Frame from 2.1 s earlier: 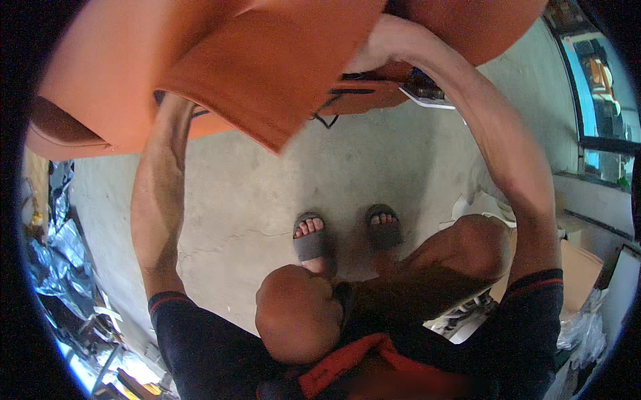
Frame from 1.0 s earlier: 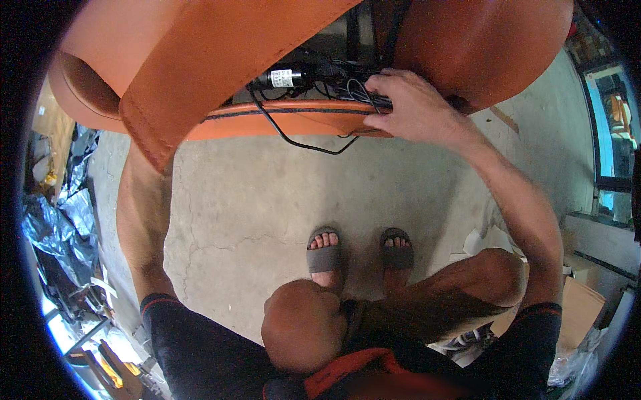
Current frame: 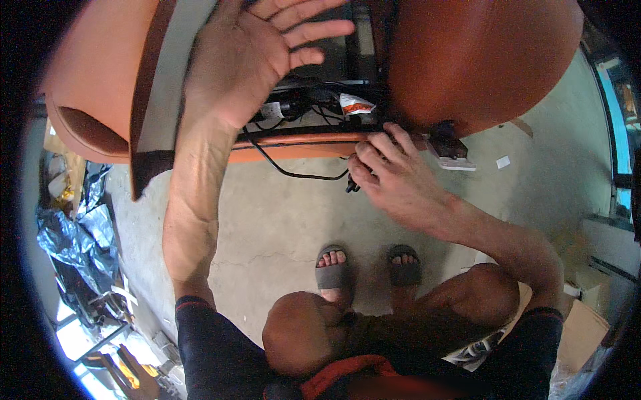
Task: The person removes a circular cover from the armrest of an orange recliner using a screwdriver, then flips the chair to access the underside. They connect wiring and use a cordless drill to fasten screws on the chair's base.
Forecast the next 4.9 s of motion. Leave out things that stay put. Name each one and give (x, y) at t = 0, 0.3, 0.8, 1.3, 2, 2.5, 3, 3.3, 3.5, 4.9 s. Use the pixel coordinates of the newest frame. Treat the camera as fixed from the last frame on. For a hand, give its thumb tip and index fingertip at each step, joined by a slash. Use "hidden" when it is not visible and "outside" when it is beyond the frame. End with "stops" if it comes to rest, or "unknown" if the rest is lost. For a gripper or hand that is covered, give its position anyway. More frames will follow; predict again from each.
orange leather recliner flap: (165, 90) (308, 127) (309, 134) (179, 61) stops
black power cord: (316, 177) (344, 171) (335, 172) (326, 173) stops
left hand: outside (342, 103)/(337, 90) (320, 192)/(324, 178) (304, 292)/(298, 271) (154, 379)/(165, 369) unknown
right hand: (368, 182)/(360, 162) (371, 135)/(375, 110) (406, 172)/(397, 160) outside/(375, 377) unknown

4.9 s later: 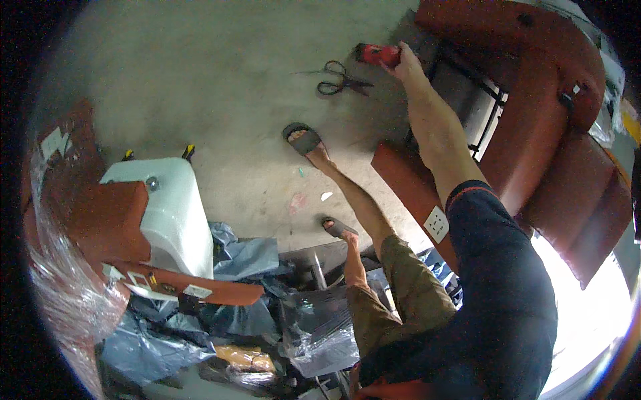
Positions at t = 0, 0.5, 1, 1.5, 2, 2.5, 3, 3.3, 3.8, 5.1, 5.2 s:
red cordless drill: (379, 55) (366, 228) (404, 396) (476, 336) (500, 316) (538, 284) (564, 237) (576, 207) (553, 147) (485, 182) (485, 182)
left hand: (351, 336)/(351, 334) (291, 315)/(286, 303) (333, 346)/(349, 330) (487, 308)/(479, 302) (524, 312)/(522, 305) (552, 274)/(552, 275) (575, 232)/(575, 229) (584, 205)/(585, 201) (550, 140)/(545, 137) (501, 153)/(500, 149) (504, 150)/(501, 148)
right hand: (400, 40)/(392, 44) (375, 246)/(390, 218) (398, 394)/(408, 378) (474, 346)/(493, 340) (502, 314)/(501, 308) (531, 280)/(531, 275) (554, 238)/(556, 231) (566, 210)/(570, 205) (550, 153)/(552, 148) (483, 173)/(483, 173) (482, 174)/(482, 174)

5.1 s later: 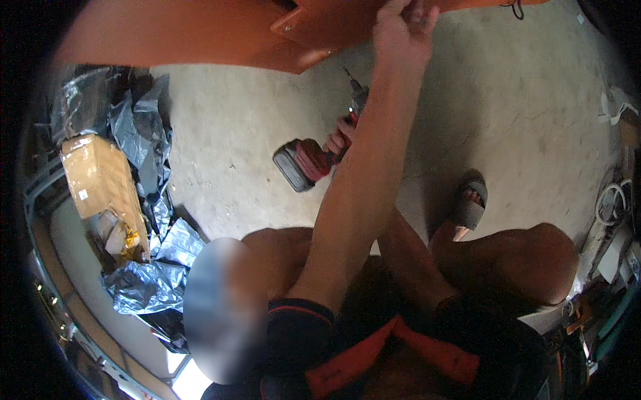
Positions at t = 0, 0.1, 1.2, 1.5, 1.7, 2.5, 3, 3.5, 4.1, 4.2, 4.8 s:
red cordless drill: (320, 150) (320, 145) (367, 122) (323, 143) (315, 140) (313, 128) stops
long orange upholstered panel: (346, 25) (354, 21) (328, 29) (328, 29) (332, 28) (336, 31) (334, 28) (337, 26) (336, 27) (335, 27) (343, 24)
left hand: outside outside (365, 70)/(371, 71) (395, 32)/(391, 23) outside outside outside outside outside outside outside
right hand: (341, 123)/(342, 126) (333, 116)/(333, 120) (352, 119)/(348, 118) (340, 121)/(338, 123) (334, 114)/(334, 121) (323, 105)/(320, 109) stops

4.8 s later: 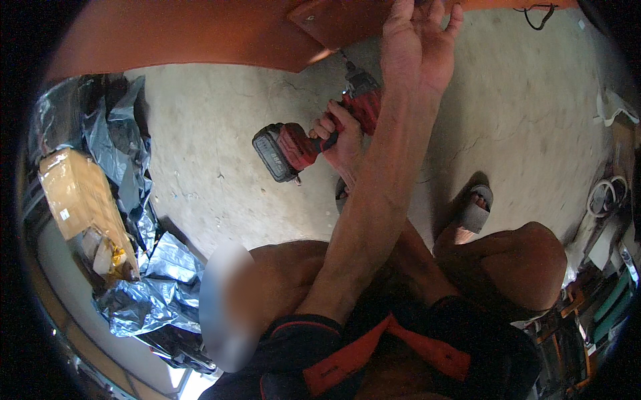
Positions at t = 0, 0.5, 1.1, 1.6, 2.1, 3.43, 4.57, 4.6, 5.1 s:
red cordless drill: (320, 133) (319, 140) (323, 150) (343, 172) (336, 126) (321, 124) (327, 149) (327, 150) (448, 176)
long orange upholstered panel: (371, 18) (379, 16) (412, 5) (429, 4) (428, 1) outside outside outside outside
right hand: (331, 103)/(331, 112) (336, 105)/(336, 114) (341, 113)/(341, 119) (349, 139)/(351, 146) (313, 113)/(318, 123) (296, 103)/(307, 126) (317, 117)/(322, 134) (319, 118)/(323, 134) (414, 160)/(420, 158)

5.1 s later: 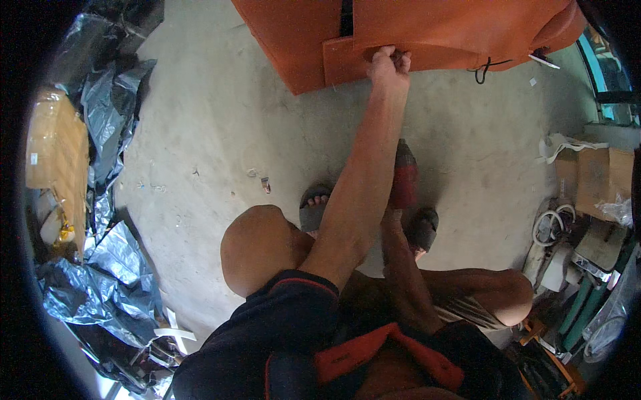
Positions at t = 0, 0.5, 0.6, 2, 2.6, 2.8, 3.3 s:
red cordless drill: (403, 178) (413, 190) stops
orange leather recliner flap: (436, 22) (436, 22) (436, 22) (436, 22) outside outside (470, 4)
long orange upholstered panel: (419, 57) (410, 59) (412, 58) (402, 80) (406, 86) (412, 83) (387, 71)
left hand: (388, 48)/(387, 45) (370, 60)/(377, 56) (366, 60)/(375, 55) (329, 108)/(334, 109) (394, 81)/(395, 48) (453, 61)/(450, 33) (481, 52)/(441, 55)
right hand: (375, 176)/(379, 176) (409, 201)/(416, 183) (459, 163)/(461, 151) (448, 61)/(429, 46) (446, 76)/(426, 57) (446, 74)/(427, 55) (436, 71)/(423, 62)

